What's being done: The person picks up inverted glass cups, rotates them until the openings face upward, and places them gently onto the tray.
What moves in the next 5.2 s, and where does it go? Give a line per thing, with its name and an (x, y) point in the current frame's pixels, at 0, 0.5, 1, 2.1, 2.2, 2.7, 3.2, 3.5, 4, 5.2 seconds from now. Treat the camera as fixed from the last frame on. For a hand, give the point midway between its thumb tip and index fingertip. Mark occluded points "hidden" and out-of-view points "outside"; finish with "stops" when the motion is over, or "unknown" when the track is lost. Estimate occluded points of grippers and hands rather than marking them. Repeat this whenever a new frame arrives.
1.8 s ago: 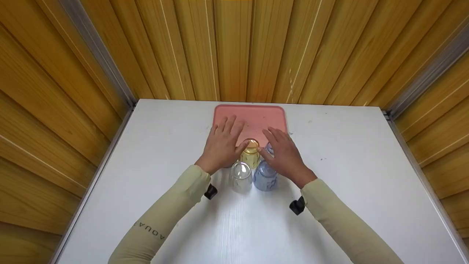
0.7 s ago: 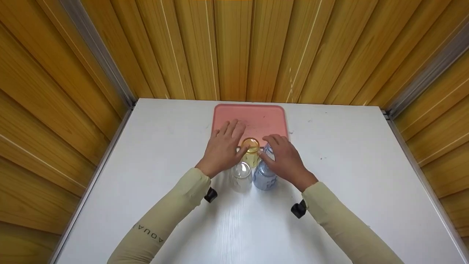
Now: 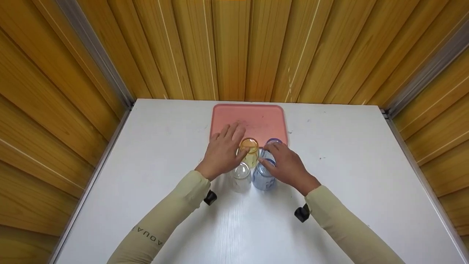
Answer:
blue glass cup: (264, 177) (264, 177) (264, 177) (263, 176) (263, 176) (264, 176) (265, 178) (265, 176) (267, 174) (269, 168)
left hand: (251, 141) (251, 143) (250, 145) (250, 147) (250, 147) (251, 149) (251, 150) (252, 152) (256, 155) (266, 166)
right hand: (265, 157) (265, 162) (265, 169) (265, 173) (266, 172) (267, 172) (266, 172) (267, 170) (269, 168) (271, 163)

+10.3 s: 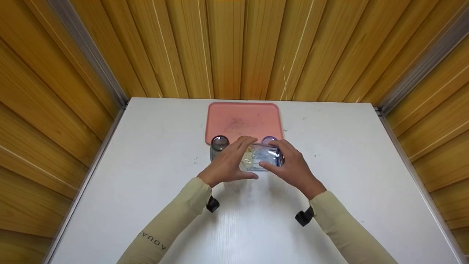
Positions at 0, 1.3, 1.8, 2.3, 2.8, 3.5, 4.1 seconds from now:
left hand: (263, 161) (259, 148) (261, 150) (264, 154) (265, 160) stops
right hand: (268, 156) (268, 156) (268, 158) (264, 162) (262, 166) stops

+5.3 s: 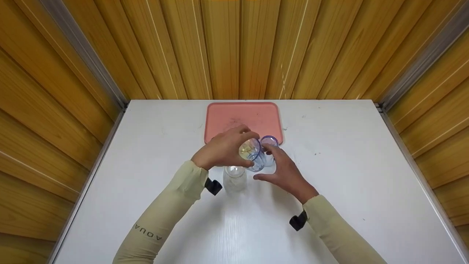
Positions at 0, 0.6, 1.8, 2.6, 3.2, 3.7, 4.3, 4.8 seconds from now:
blue glass cup: (252, 153) (247, 148) (244, 143) (244, 141) (244, 139) (243, 137) (241, 135) (239, 133)
left hand: (261, 156) (256, 150) (255, 148) (256, 146) (255, 145) (253, 143) (252, 139) (251, 138)
right hand: (262, 163) (268, 155) (271, 147) stops

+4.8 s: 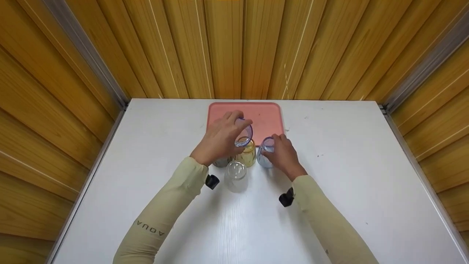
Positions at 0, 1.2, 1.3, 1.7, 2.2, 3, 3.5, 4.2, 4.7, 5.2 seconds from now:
blue glass cup: (242, 133) (239, 129) (239, 129) (237, 128) (234, 126) (231, 124) (230, 123) (226, 124) (223, 123) (221, 124)
left hand: (253, 139) (251, 133) (251, 132) (248, 131) (246, 129) (241, 127) (240, 126) (237, 125) (232, 125) (231, 126)

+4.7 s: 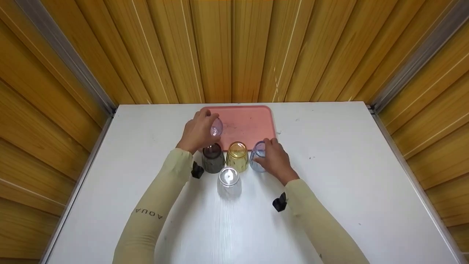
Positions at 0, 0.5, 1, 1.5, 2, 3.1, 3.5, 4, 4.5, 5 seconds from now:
left hand: (224, 129) (222, 130) (222, 132) (221, 133) (223, 134) (222, 131) (223, 133) (224, 137) (224, 143) (224, 152)

